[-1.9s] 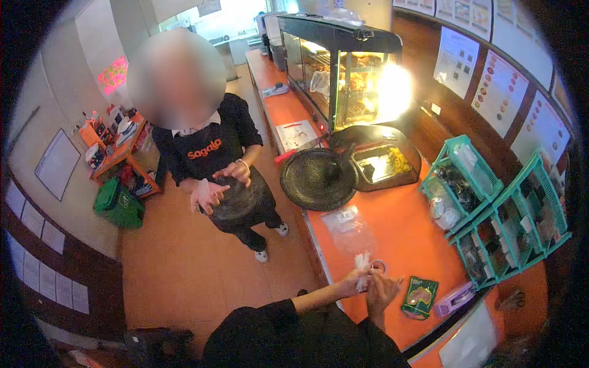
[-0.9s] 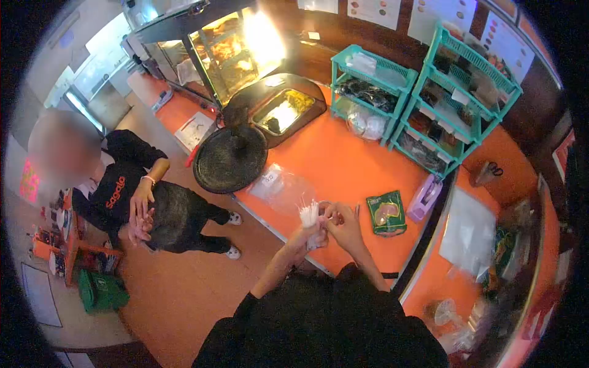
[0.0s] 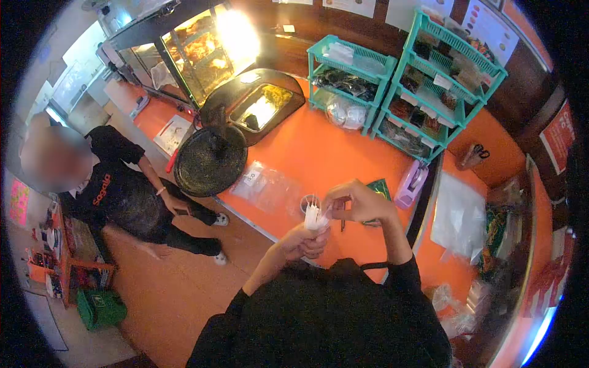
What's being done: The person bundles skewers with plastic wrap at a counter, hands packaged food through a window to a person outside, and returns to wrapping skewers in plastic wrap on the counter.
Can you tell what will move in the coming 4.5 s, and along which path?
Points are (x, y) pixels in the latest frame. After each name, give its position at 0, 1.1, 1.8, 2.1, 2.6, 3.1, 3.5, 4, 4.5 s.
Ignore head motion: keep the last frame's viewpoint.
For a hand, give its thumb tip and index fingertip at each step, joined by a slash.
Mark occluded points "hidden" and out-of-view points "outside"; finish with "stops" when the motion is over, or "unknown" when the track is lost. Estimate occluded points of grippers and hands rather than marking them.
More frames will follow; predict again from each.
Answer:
bundle of white wrapped skewers: (315, 221) (318, 226) (281, 224) (301, 228) (320, 239) (323, 235) (322, 230) (316, 226) (285, 206)
left hand: (321, 227)/(318, 237) (320, 234)/(315, 244) (287, 218)/(300, 220) (308, 234)/(312, 238) (326, 248)/(325, 250) (329, 247)/(322, 256) (329, 241)/(325, 250) (323, 236)/(320, 246) (289, 200)/(299, 198)
right hand: (332, 215)/(327, 211) (351, 195)/(346, 193) (304, 239)/(304, 231) (306, 223)/(295, 203) (322, 235)/(317, 230) (333, 217)/(325, 214) (334, 213)/(322, 211) (337, 189)/(330, 187) (306, 209)/(304, 204)

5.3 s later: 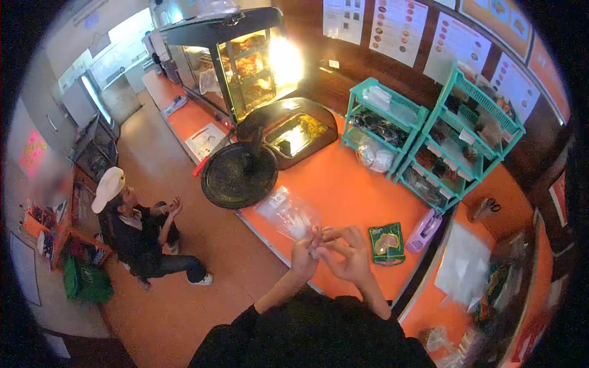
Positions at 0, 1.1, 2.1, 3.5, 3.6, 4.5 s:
bundle of white wrapped skewers: (302, 232) (334, 259) (333, 258) (321, 224) (321, 227) (338, 252)
left hand: (309, 225)/(316, 231) (338, 267)/(335, 271) (338, 267)/(333, 274) (326, 224)/(338, 233) (327, 226)/(337, 234) (350, 259)/(344, 264)
right hand: (326, 247)/(328, 240) (340, 255)/(332, 251) (341, 247)/(336, 245) (332, 251)/(332, 248) (333, 257)/(334, 251) (347, 253)/(341, 248)

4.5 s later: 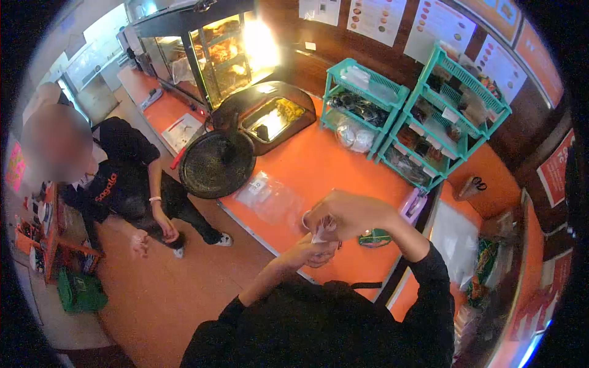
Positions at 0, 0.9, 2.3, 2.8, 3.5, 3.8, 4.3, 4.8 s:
bundle of white wrapped skewers: (321, 236) (325, 240) (297, 250) (296, 247) (308, 233) (308, 231) (308, 234) (326, 233)
left hand: (335, 243)/(329, 249) (332, 245)/(333, 252) (309, 247)/(311, 253) (305, 242)/(306, 245) (317, 232)/(316, 237) (317, 232)/(313, 239) (319, 231)/(316, 245) (335, 236)/(326, 248)
right hand: (331, 237)/(324, 232) (328, 238)/(321, 234) (297, 250)/(289, 248) (298, 240)/(292, 241) (306, 228)/(299, 226) (307, 220)/(300, 218) (309, 228)/(299, 226) (333, 218)/(327, 217)

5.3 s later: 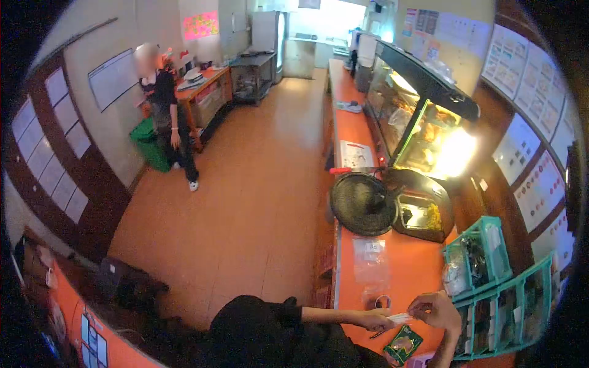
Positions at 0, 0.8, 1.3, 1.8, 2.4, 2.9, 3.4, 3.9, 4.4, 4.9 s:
bundle of white wrapped skewers: (398, 318) (373, 276) (340, 275) (338, 272) (333, 266) (335, 269) (363, 271) (372, 294) (368, 300) (348, 271)
left hand: (395, 327)/(385, 332) (377, 280)/(381, 286) (345, 277)/(339, 286) (343, 271)/(340, 279) (342, 264)/(334, 275) (341, 269)/(345, 279) (370, 271)/(368, 283) (376, 299)/(369, 304) (371, 306)/(368, 309) (360, 272)/(360, 280)
right hand: (416, 313)/(414, 309) (385, 288)/(387, 286) (384, 299)/(385, 298) (354, 289)/(356, 283) (362, 273)/(371, 263) (368, 277)/(374, 273) (365, 297)/(373, 293) (388, 297)/(387, 285) (400, 294)/(399, 290) (360, 290)/(366, 287)

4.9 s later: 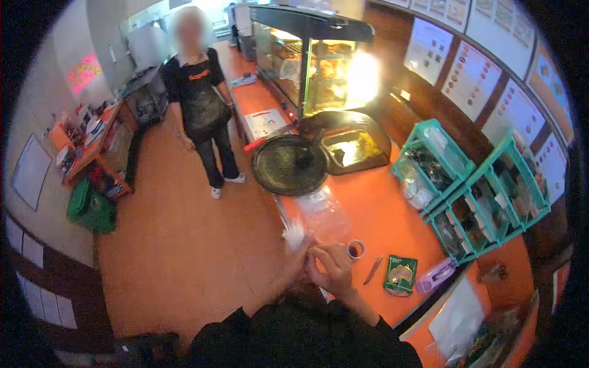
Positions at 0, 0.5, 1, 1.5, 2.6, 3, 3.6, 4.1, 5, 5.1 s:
bundle of white wrapped skewers: (296, 239) (320, 256) (327, 257) (328, 253) (332, 284) (325, 293) (332, 296) (331, 295) (318, 275) (322, 268)
left hand: (308, 235)/(313, 242) (331, 255)/(327, 260) (334, 263)/(328, 269) (334, 257)/(328, 265) (343, 280)/(337, 289) (336, 303)/(335, 306) (336, 311)/(338, 312) (336, 309)/(336, 311) (326, 266)/(328, 276) (327, 258)/(332, 267)
right hand: (313, 256)/(315, 251) (323, 259)/(312, 248) (326, 263)/(326, 255) (349, 235)/(350, 228) (352, 246)/(341, 234) (341, 286)/(324, 272) (334, 297)/(332, 282) (340, 295)/(337, 286) (354, 265)/(350, 264) (344, 267)/(340, 266)

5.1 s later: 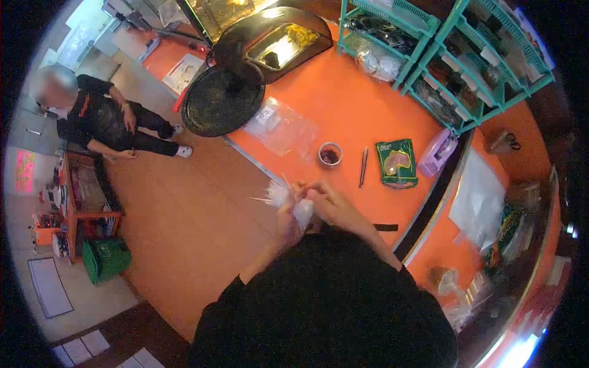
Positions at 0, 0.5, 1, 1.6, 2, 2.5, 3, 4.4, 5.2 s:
bundle of white wrapped skewers: (290, 202) (306, 193) (322, 188) (325, 185) (339, 168) (350, 154) (338, 155) (354, 139) (352, 139)
small round holder cup: (329, 155) (329, 155) (329, 155) (329, 155) (329, 155) (329, 155) (331, 158) (353, 144) (351, 143)
clear plastic bag with white label: (281, 128) (281, 128) (281, 128) (281, 128) (281, 128) (281, 128) (281, 128) (281, 128) (294, 143)
left hand: (290, 187)/(301, 196) (306, 179)/(314, 181) (330, 179)/(336, 177) (342, 179)/(346, 175) (329, 162)/(332, 160) (331, 164)/(317, 134) (341, 168)/(332, 148) (359, 152)/(349, 131) (294, 174)/(291, 155)
right hand: (315, 191)/(310, 189) (310, 205)/(304, 201) (335, 182)/(323, 187) (339, 177)/(336, 184) (349, 160)/(346, 168) (363, 146)/(363, 155) (343, 147)/(348, 152) (360, 148)/(370, 130) (299, 162)/(297, 155)

